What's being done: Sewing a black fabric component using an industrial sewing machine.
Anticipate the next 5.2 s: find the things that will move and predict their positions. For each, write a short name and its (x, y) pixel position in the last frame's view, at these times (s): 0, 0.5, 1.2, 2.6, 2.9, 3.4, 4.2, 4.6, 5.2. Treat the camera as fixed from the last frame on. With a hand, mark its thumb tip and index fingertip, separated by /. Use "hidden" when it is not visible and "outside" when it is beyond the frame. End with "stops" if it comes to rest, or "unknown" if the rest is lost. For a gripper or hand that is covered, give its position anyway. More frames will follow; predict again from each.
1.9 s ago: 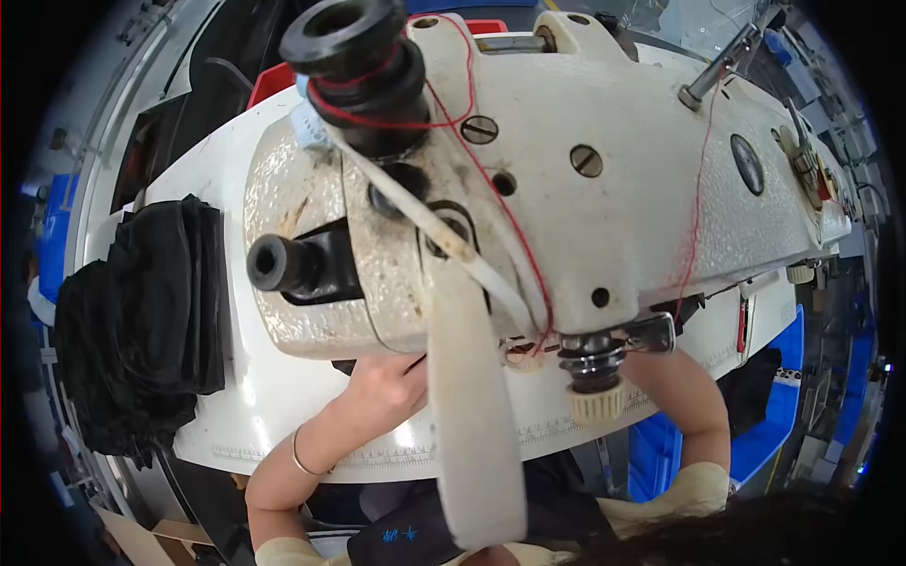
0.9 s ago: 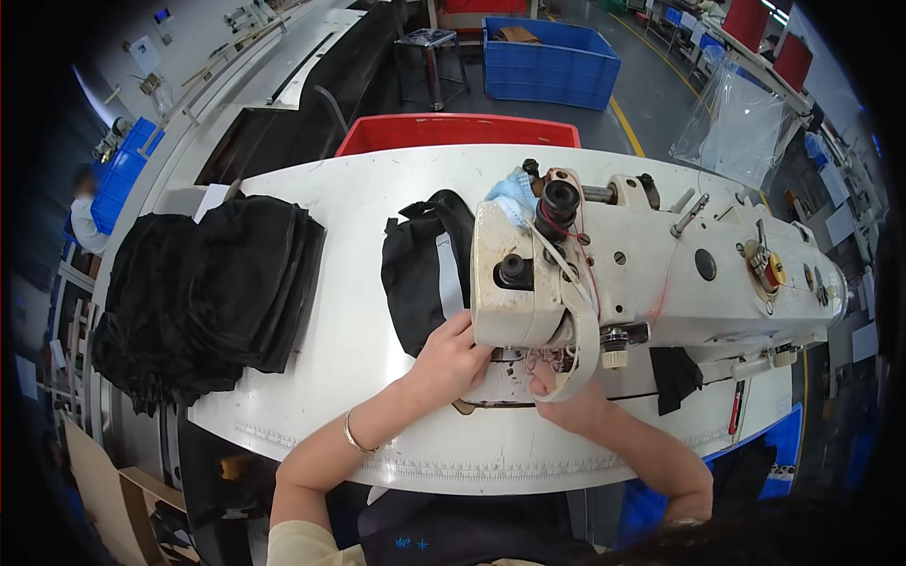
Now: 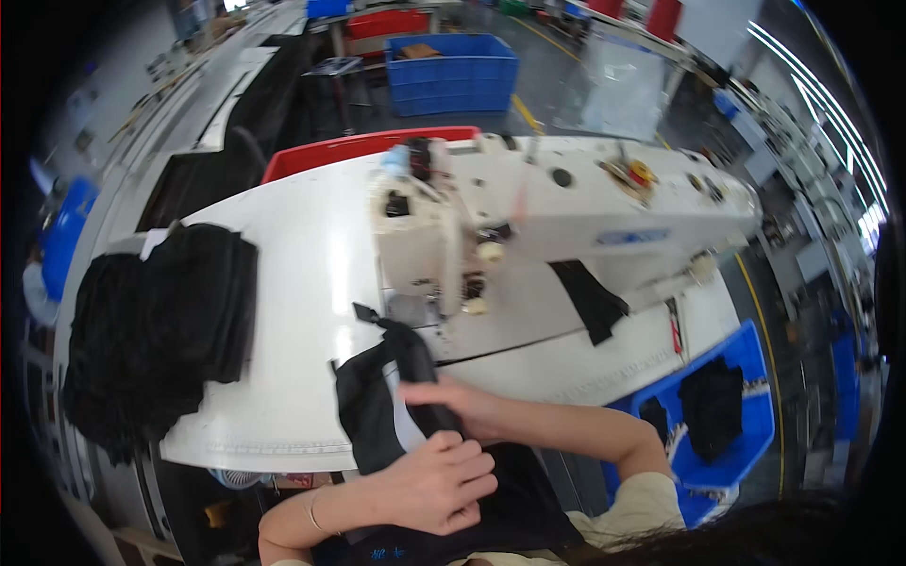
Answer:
black fabric pouch with gray stripe: (388, 396) (700, 445) (646, 419) hidden hidden hidden hidden hidden hidden
black fabric pouch with gray stripe: hidden hidden hidden (268, 62) (323, 373) (309, 399) (381, 384) (389, 378) (406, 360)
left hand: (470, 503)/(471, 493) (442, 431)/(461, 409) (501, 517)/(504, 520) (212, 316)/(200, 280) (271, 353)/(269, 349) (334, 398)/(324, 382) (396, 304)/(393, 293) (394, 277)/(398, 266) (332, 285)/(332, 273)
right hand: (402, 384)/(386, 393) (700, 442)/(716, 418) (630, 450)/(632, 436) (296, 29)/(287, 52) (370, 455)/(339, 433) (376, 528)/(345, 519) (453, 433)/(411, 407) (446, 393)/(437, 387) (547, 288)/(549, 275)

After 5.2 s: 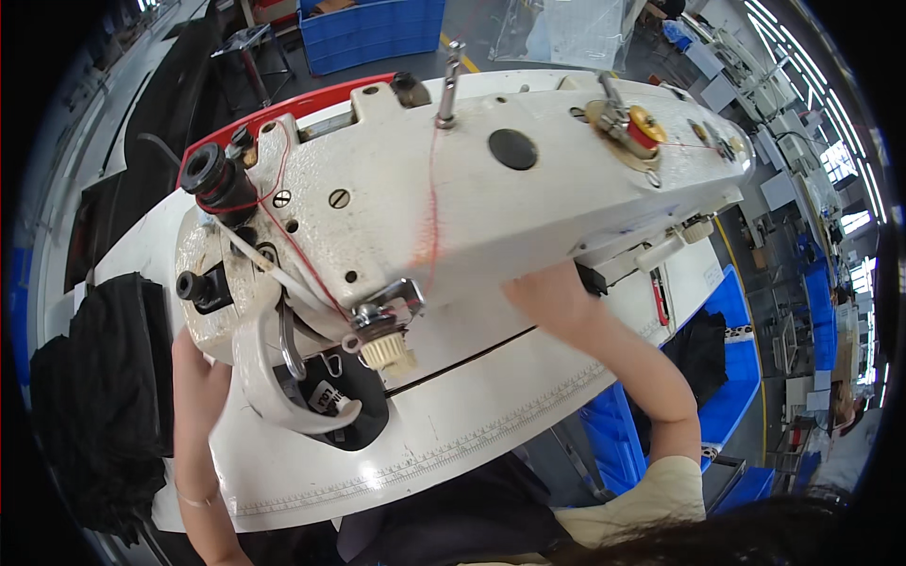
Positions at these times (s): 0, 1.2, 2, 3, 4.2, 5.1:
black fabric pouch with gray stripe: (340, 403) (303, 384) (303, 384) (303, 384) hidden hidden
black zipper strip: hidden (582, 462) (386, 525) (430, 538) hidden hidden
left hand: (234, 329)/(230, 313) (577, 385)/(558, 386) (370, 523)/(365, 520) (388, 531)/(407, 546) (356, 409)/(357, 376) (352, 406)/(363, 380)
right hand: (501, 268)/(501, 251) (600, 460)/(584, 462) (399, 521)/(389, 516) (443, 544)/(423, 536) (426, 401)/(434, 398) (414, 407)/(404, 400)

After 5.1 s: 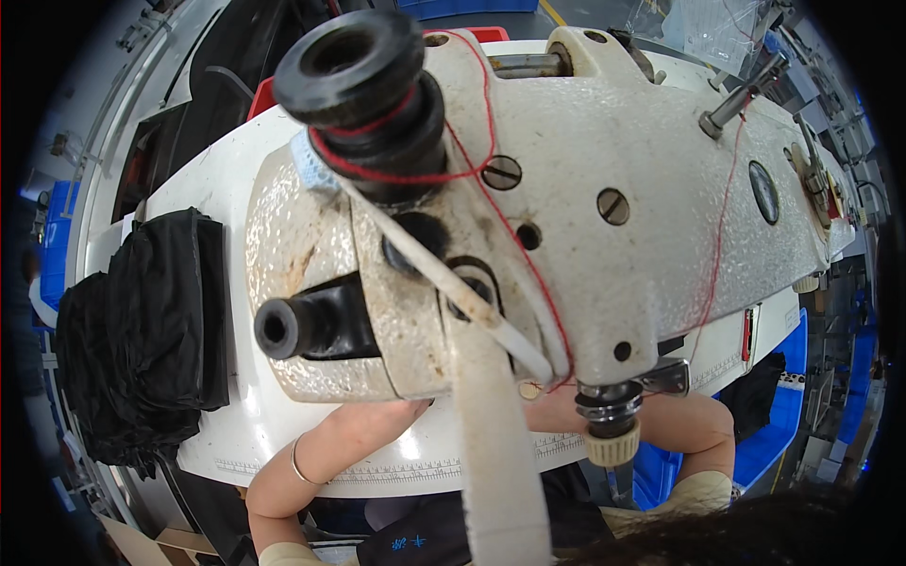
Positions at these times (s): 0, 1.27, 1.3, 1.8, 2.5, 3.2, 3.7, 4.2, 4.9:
black fabric pouch with gray stripe: hidden (277, 312) (276, 311) (279, 310) (316, 366) (308, 391) (338, 405) (354, 409) (367, 380)
black zipper strip: hidden (479, 428) (479, 428) (478, 424) (490, 445) (482, 436) (482, 435) (483, 438) (469, 427)
left hand: (426, 384)/(445, 359) (430, 374)/(451, 346) (431, 375)/(453, 346) (431, 376)/(445, 344) (422, 398)/(421, 368) (423, 404)/(417, 356) (424, 398)/(448, 375) (429, 393)/(454, 368) (405, 479)/(409, 468)
right hand: (495, 397)/(486, 389) (474, 388)/(465, 364) (471, 389)/(460, 363) (506, 361)/(501, 351) (500, 386)/(483, 373) (501, 395)/(485, 381) (507, 407)/(495, 388) (505, 408)/(493, 388) (500, 496)/(476, 497)

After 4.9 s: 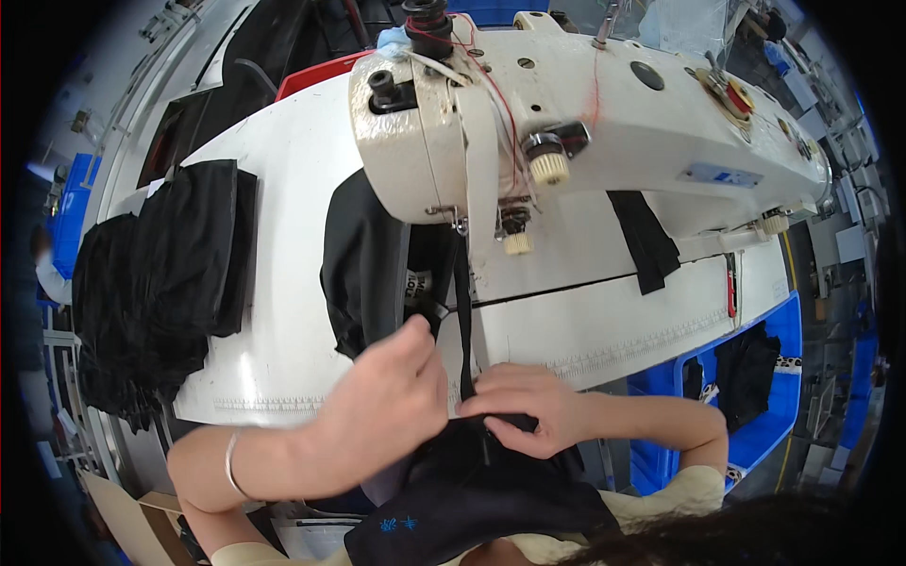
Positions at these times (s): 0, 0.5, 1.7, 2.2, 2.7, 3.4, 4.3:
black fabric pouch with gray stripe: (379, 272) (392, 305) (395, 315) (397, 317) (397, 316) (393, 324) hidden
black zipper strip: (466, 347) (470, 354) (473, 352) (473, 347) (473, 345) hidden (532, 377)
left hand: (401, 389)/(407, 376) (428, 426)/(436, 407) (446, 420)/(465, 395) (442, 426)/(468, 394) (449, 421)/(471, 394) (433, 371)/(449, 342) (419, 312)/(432, 297)
right hand: (494, 425)/(470, 419) (469, 460)/(454, 398) (506, 435)/(493, 411) (505, 439)/(492, 415) unknown

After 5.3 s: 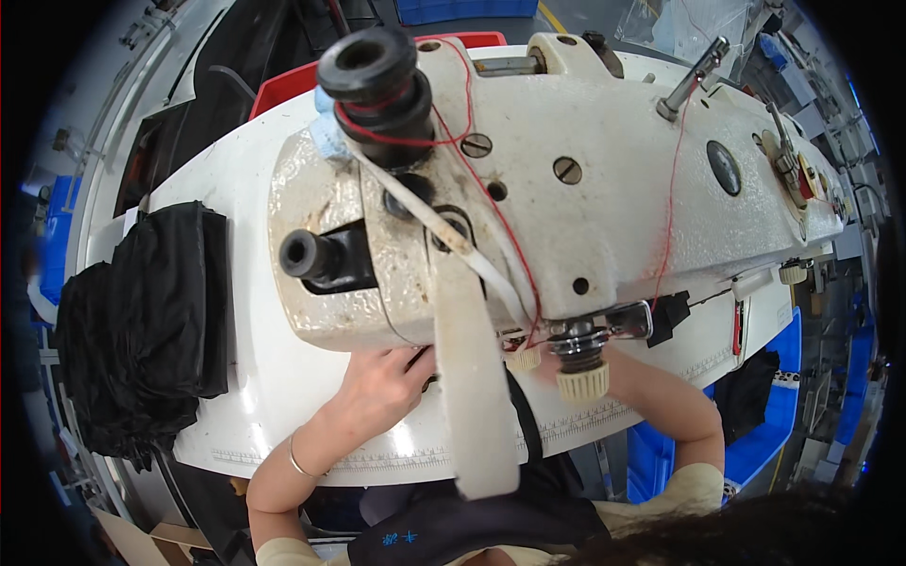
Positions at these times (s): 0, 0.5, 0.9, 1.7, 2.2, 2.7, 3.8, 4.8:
black fabric pouch with gray stripe: hidden (296, 207) (353, 415) (307, 392) (296, 371) (275, 331) (318, 347) (325, 358)
black zipper strip: (525, 417) (530, 440) (457, 500) (449, 423) (440, 411) (447, 416) (466, 467) (466, 467)
left hand: (414, 371)/(440, 345) (409, 321)/(418, 301) (409, 456)/(435, 433) (427, 368)/(418, 322) (396, 315)/(397, 298) (408, 285)/(428, 256) (245, 408)/(268, 396) (352, 364)/(308, 368)
right hand: (487, 330)/(485, 301) (493, 335)/(487, 328) (472, 505)/(447, 495) (441, 358)/(436, 319) (468, 393)/(439, 375) (479, 375)/(468, 365) (381, 337)/(374, 315) (388, 350)/(386, 333)

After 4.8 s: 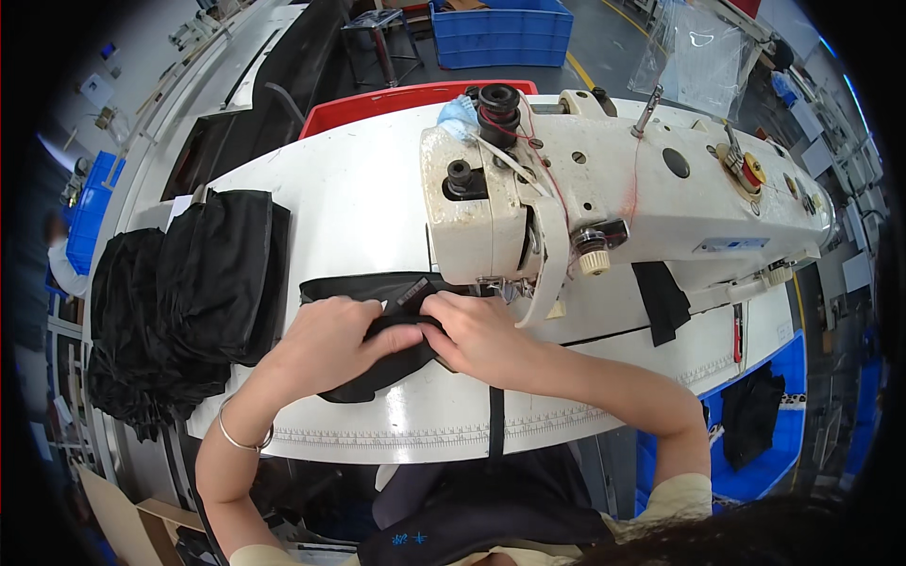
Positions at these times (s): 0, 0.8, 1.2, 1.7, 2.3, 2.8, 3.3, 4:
black fabric pouch with gray stripe: (375, 333) (377, 324) (352, 303) (327, 331) (334, 355) (345, 364) (343, 366) (345, 333)
black zipper strip: (497, 416) (497, 416) (503, 385) (503, 374) (503, 361) (502, 374) (503, 371) hidden
left hand: (402, 336)/(357, 341) (442, 347)/(452, 321) (448, 320)/(448, 304) (449, 354)/(456, 319) (465, 361)/(470, 322) (447, 374)/(457, 338) (440, 375)/(454, 342) (455, 351)/(474, 325)
right hand: (431, 333)/(431, 318) (432, 396)/(418, 355) (508, 466)/(470, 418) (520, 379)/(526, 374) (519, 375)/(525, 369) (515, 382)/(519, 374) (514, 378)/(518, 370) (514, 368)/(500, 348)

